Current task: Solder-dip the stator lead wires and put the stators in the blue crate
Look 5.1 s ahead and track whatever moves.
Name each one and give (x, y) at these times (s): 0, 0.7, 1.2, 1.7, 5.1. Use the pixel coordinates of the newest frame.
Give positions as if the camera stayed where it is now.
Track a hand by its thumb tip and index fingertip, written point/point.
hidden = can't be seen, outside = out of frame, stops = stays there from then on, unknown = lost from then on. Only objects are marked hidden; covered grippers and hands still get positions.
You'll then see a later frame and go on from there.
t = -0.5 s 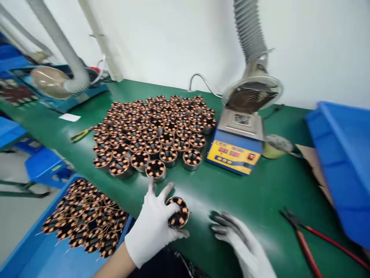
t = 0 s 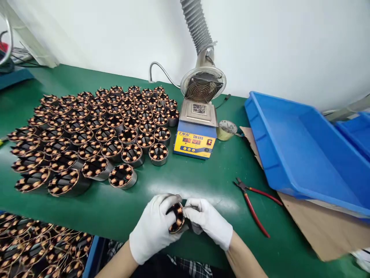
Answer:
copper-wound stator: (175, 218) (174, 221) (178, 253) (175, 257) (175, 253)
red-handled cutting pliers: (254, 199) (251, 200) (223, 237) (222, 241) (209, 249)
left hand: (183, 217)/(182, 209) (181, 230)/(180, 215) (179, 245)/(195, 233) (180, 251)/(191, 234) outside/(179, 254)
right hand: (181, 209)/(189, 217) (239, 195)/(254, 189) (221, 231)/(204, 217) (218, 238)/(205, 231) (199, 246)/(197, 252)

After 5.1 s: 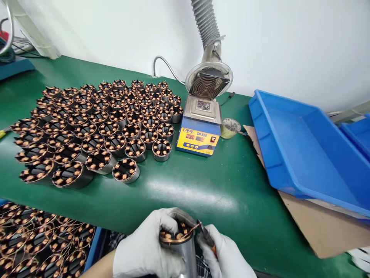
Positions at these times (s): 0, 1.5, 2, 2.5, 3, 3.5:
copper-wound stator: (178, 246) (147, 211) (146, 213) (154, 212) (162, 212) (192, 218)
red-handled cutting pliers: (210, 243) (206, 175) outside (271, 184) (256, 198) (254, 201)
left hand: (182, 269)/(183, 246) (155, 204)/(154, 209) (153, 206)/(152, 210) unknown
right hand: (200, 240)/(198, 246) (209, 161)/(205, 161) (304, 257)/(278, 251) (259, 172)/(261, 183) (232, 188)/(237, 184) (201, 214)/(190, 200)

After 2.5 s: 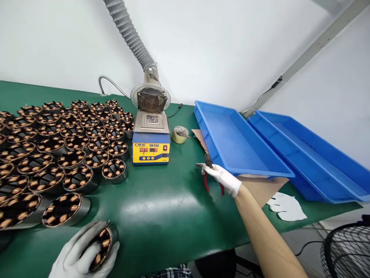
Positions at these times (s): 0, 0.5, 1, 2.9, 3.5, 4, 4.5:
copper-wound stator: (109, 245) (118, 239) (149, 231) (139, 233) (141, 237) stops
red-handled cutting pliers: (210, 173) (205, 188) stops
right hand: (200, 166)/(204, 174) (187, 186)/(191, 181) (155, 223)/(147, 212) (131, 247)/(152, 204) (133, 248)/(152, 202) stops

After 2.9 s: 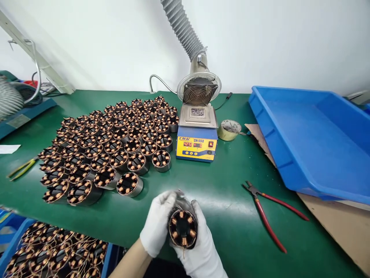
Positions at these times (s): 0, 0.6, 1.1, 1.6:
left hand: (173, 189)/(177, 190) (174, 198)/(174, 189) (182, 207)/(176, 207) (184, 206)/(180, 194)

